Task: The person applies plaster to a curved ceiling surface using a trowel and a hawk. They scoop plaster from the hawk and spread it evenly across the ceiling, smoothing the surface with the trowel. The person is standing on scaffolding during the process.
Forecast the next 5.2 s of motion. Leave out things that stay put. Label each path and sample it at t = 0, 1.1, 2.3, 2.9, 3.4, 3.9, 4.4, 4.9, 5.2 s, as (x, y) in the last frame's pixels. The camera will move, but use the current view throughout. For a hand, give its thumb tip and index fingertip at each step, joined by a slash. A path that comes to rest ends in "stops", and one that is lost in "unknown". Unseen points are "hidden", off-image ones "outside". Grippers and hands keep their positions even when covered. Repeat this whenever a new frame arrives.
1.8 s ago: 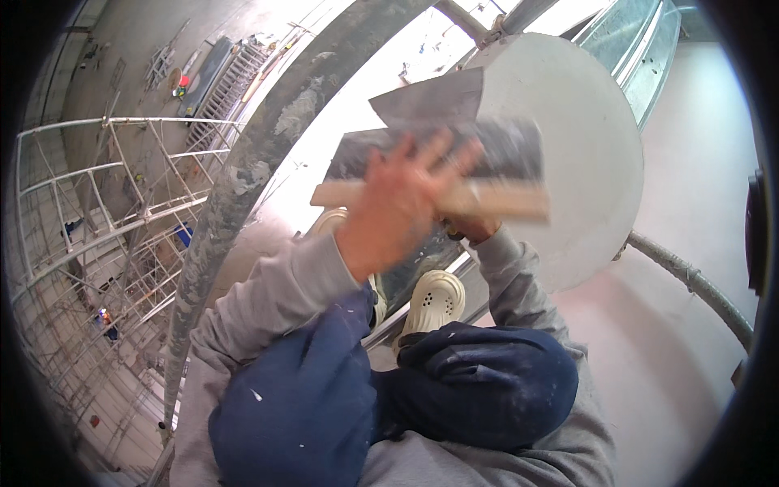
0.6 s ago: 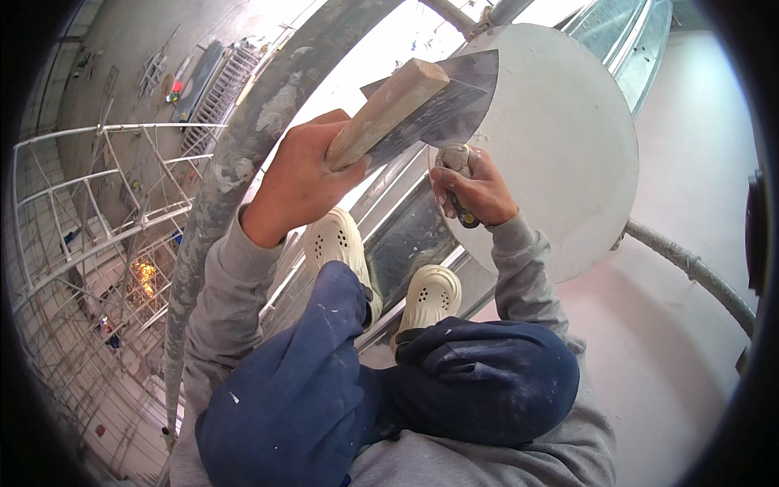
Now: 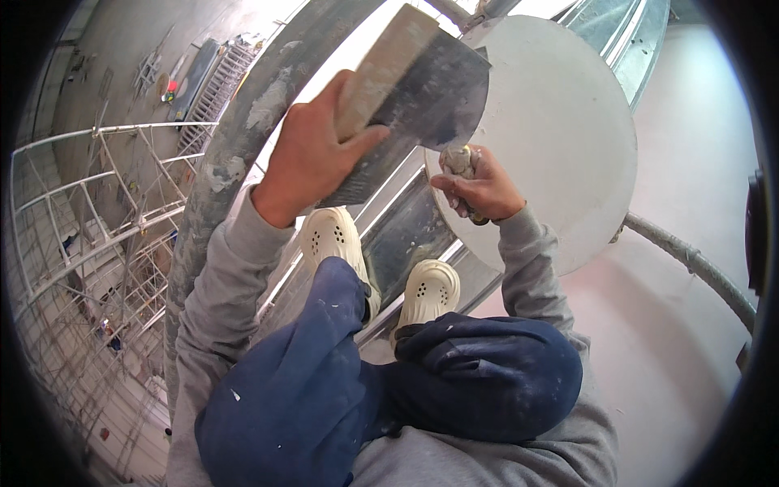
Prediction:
wide plastering blade with wooden grip: (393, 103) (399, 144) (389, 140) (394, 137) (397, 143) (396, 130) (399, 143) (399, 134) (414, 169)
putty knife with black and yellow handle: (453, 122) (472, 92) (483, 97) (486, 93) (476, 89) (472, 87) (470, 93) (475, 101) (471, 89)
left hand: (391, 147)/(372, 95) (378, 172)/(356, 125) (367, 165)/(346, 130) (372, 166)/(350, 131) (375, 167)/(358, 126) (378, 163)/(363, 117) (375, 170)/(362, 122) (372, 173)/(384, 129) (397, 182)/(449, 142)
right hand: (435, 179)/(447, 180) (456, 176)/(467, 163) (468, 159)/(480, 159) (468, 155)/(482, 154) (462, 163)/(478, 166) (468, 175)/(482, 173) (476, 181)/(488, 179) (475, 172)/(474, 167) (479, 148)/(464, 130)

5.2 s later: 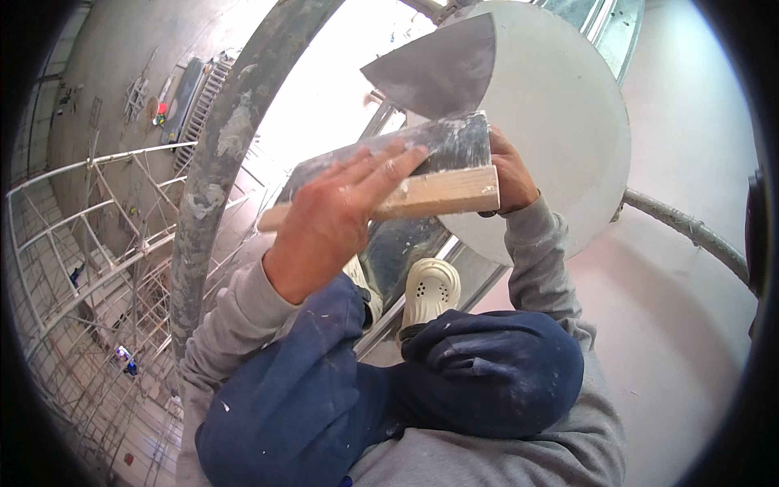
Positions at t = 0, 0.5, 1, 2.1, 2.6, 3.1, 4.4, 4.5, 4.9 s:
wide plastering blade with wooden grip: (389, 173) (390, 165) (395, 160) (389, 132) (406, 168) (399, 155) (341, 114) (346, 130) (387, 202)
putty knife with black and yellow handle: (443, 83) (443, 79) (423, 87) (398, 84) (452, 81) (502, 74) (438, 115) (441, 110) (431, 112)
left hand: (376, 188)/(422, 142) (384, 186)/(420, 136) (385, 185)/(420, 135) (373, 148)/(409, 96) (393, 187)/(428, 132) (383, 180)/(416, 116) (328, 153)/(342, 92) (331, 168)/(346, 106) (384, 214)/(421, 173)
right hand: (458, 143)/(441, 126) (443, 159)/(433, 148) (431, 179)/(428, 157) (414, 183)/(407, 176) (442, 181)/(435, 176) (470, 150)/(459, 141) (469, 163)/(440, 174) (468, 158)/(438, 167) (434, 160)/(407, 157)

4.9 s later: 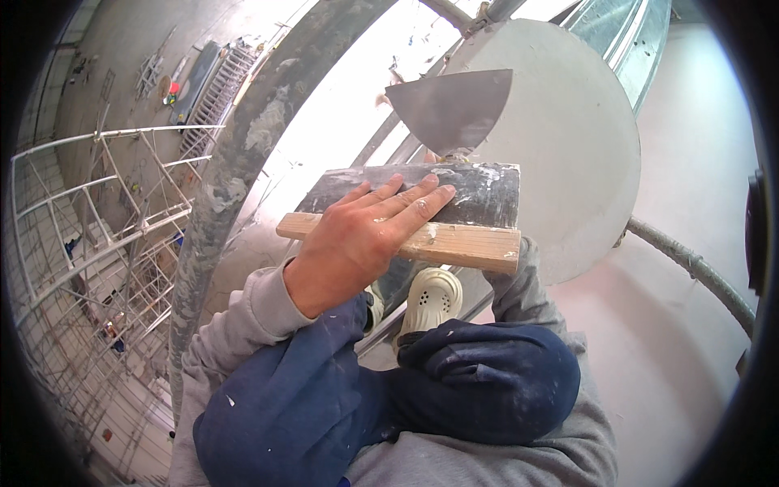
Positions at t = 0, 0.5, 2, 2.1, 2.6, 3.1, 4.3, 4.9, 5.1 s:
wide plastering blade with wooden grip: (408, 214) (406, 147) (419, 187) (415, 156) (370, 130) (384, 150) (357, 146) (342, 154) (367, 139)
putty knife with black and yellow handle: (453, 124) (449, 107) (450, 107) (440, 89) (425, 174) (501, 132) (427, 216) (426, 218) (482, 215)
left hand: (403, 225)/(445, 188) (383, 175)/(395, 135) (404, 198)/(456, 164) (402, 188)/(455, 149) (361, 148)/(403, 107) (381, 192)/(405, 156) (363, 170)/(363, 168) (344, 167)/(345, 166) (375, 151)/(371, 149)
right hand: (451, 173)/(424, 166) (439, 183)/(437, 190) (459, 199)/(450, 188) (444, 197)/(437, 199) (444, 221)/(434, 220) (470, 170)/(465, 157) (446, 243)/(447, 221) (441, 236)/(440, 211) (465, 236)/(475, 205)

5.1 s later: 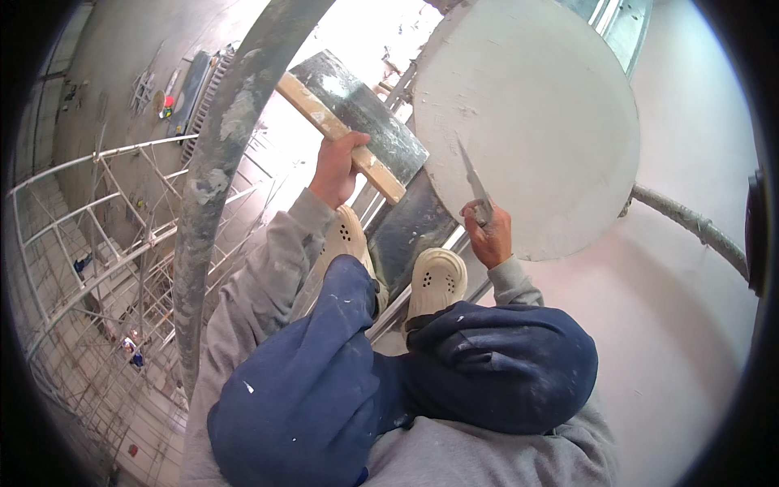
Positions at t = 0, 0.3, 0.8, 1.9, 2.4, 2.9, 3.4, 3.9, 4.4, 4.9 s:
wide plastering blade with wooden grip: (352, 124) (355, 122) (362, 122) (363, 121) (365, 118) (367, 117) (367, 116) (371, 114) (386, 142) (388, 149)
putty knife with black and yellow handle: (477, 190) (425, 200) (413, 216) (421, 179) (407, 166) (411, 156) (422, 162) (423, 174) (415, 176) (403, 172)
left hand: (360, 135)/(356, 134) (364, 134)/(357, 129) (368, 135)/(361, 131) (371, 128)/(368, 128) (375, 111)/(377, 113) (374, 107)/(377, 110) (374, 103)/(380, 110) (380, 99)/(385, 105) (381, 141)/(389, 143) (392, 160)/(399, 150)
right hand: (462, 213)/(469, 180) (435, 226)/(436, 182) (439, 232)/(435, 186) (430, 217)/(426, 168) (422, 195)/(417, 151) (420, 188)/(418, 145) (420, 200)/(419, 156) (425, 206)/(423, 163) (425, 201)/(420, 161) (403, 192)/(403, 161)

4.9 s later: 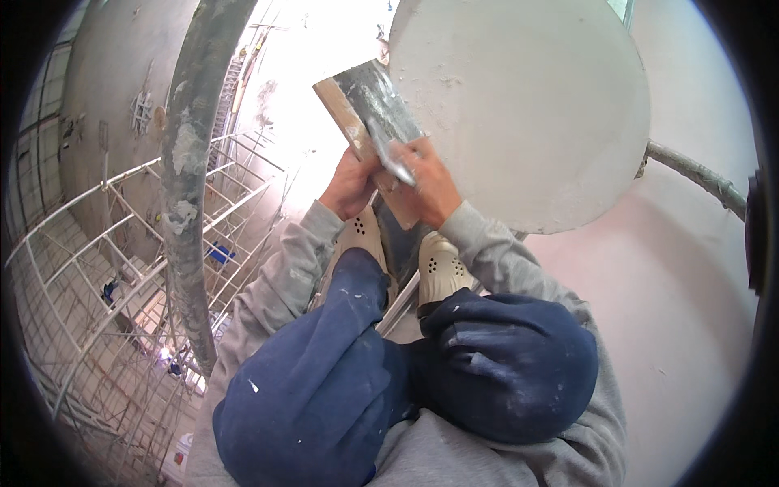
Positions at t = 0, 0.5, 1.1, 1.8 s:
putty knife with black and yellow handle: (393, 156) (399, 122) (427, 158) (388, 120)
left hand: (379, 145)/(388, 133) (392, 156)/(391, 135) stops
right hand: (397, 177)/(392, 145) (418, 149)/(412, 123) (433, 190)/(424, 151) (406, 151)/(388, 110)

